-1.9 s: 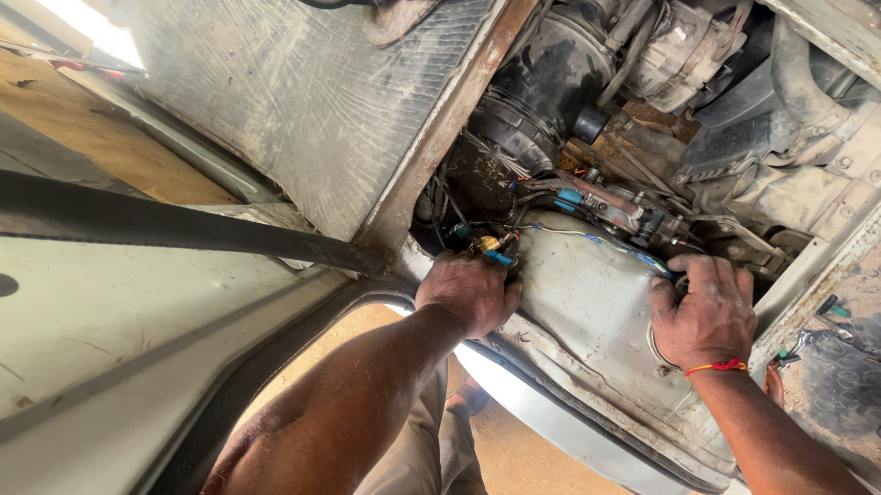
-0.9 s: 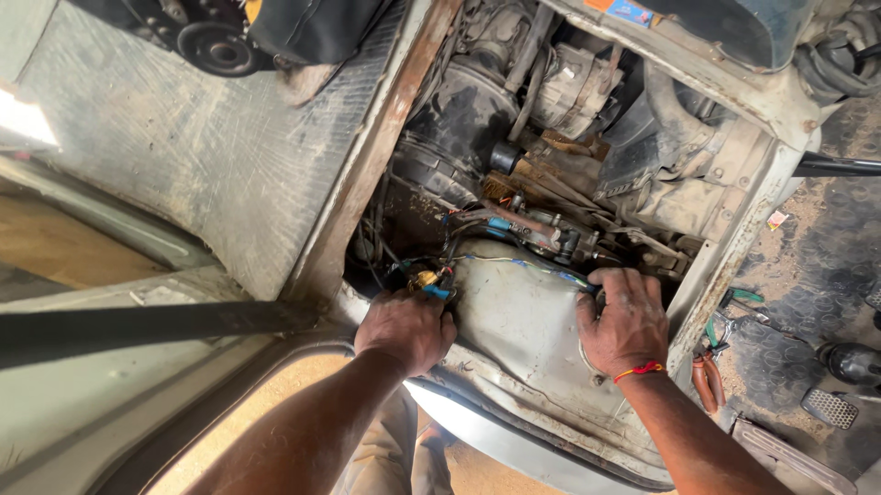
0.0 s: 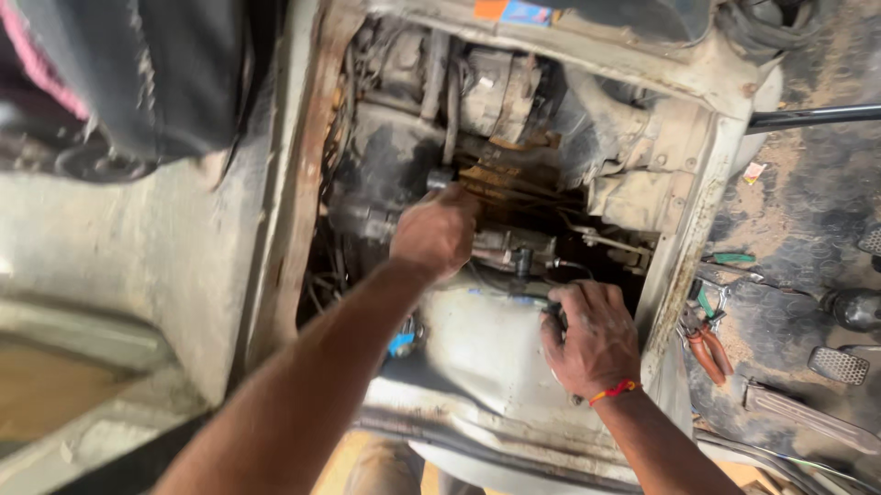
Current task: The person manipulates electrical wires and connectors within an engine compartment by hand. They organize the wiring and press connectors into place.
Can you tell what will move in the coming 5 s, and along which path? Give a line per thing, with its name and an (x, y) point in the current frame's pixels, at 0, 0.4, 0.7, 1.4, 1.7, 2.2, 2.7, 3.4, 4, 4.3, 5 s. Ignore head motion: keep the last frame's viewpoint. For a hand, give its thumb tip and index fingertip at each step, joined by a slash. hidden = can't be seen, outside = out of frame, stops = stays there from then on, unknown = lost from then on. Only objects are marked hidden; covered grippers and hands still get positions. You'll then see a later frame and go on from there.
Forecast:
orange and black twisted wire: (449, 229) (449, 229) (449, 229) (449, 229) (449, 229) (449, 229) (409, 245) (414, 241) stops
left hand: (466, 219)/(473, 216) (444, 211)/(453, 204) (445, 208)/(449, 207) (440, 205)/(449, 198) (440, 210)/(457, 200) (399, 266)/(387, 266) (397, 263)/(399, 261) (407, 288)/(405, 284) (402, 279)/(398, 278) (393, 260)/(394, 260) (400, 263)/(401, 277)

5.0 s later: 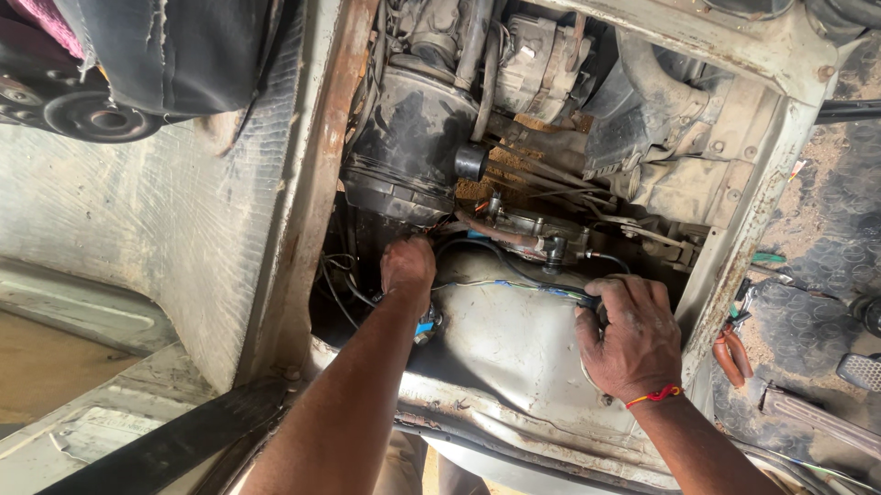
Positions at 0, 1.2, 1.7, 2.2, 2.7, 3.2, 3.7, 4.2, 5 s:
orange and black twisted wire: (443, 226) (438, 221) (444, 219) (479, 214) stops
left hand: (422, 246)/(421, 261) (428, 227)/(422, 242) (421, 226)/(413, 234) (425, 240)/(419, 229) (325, 111)/(292, 77) (347, 167)/(331, 101) (352, 163)/(337, 110) (354, 162)/(335, 100) (356, 160)/(341, 106)

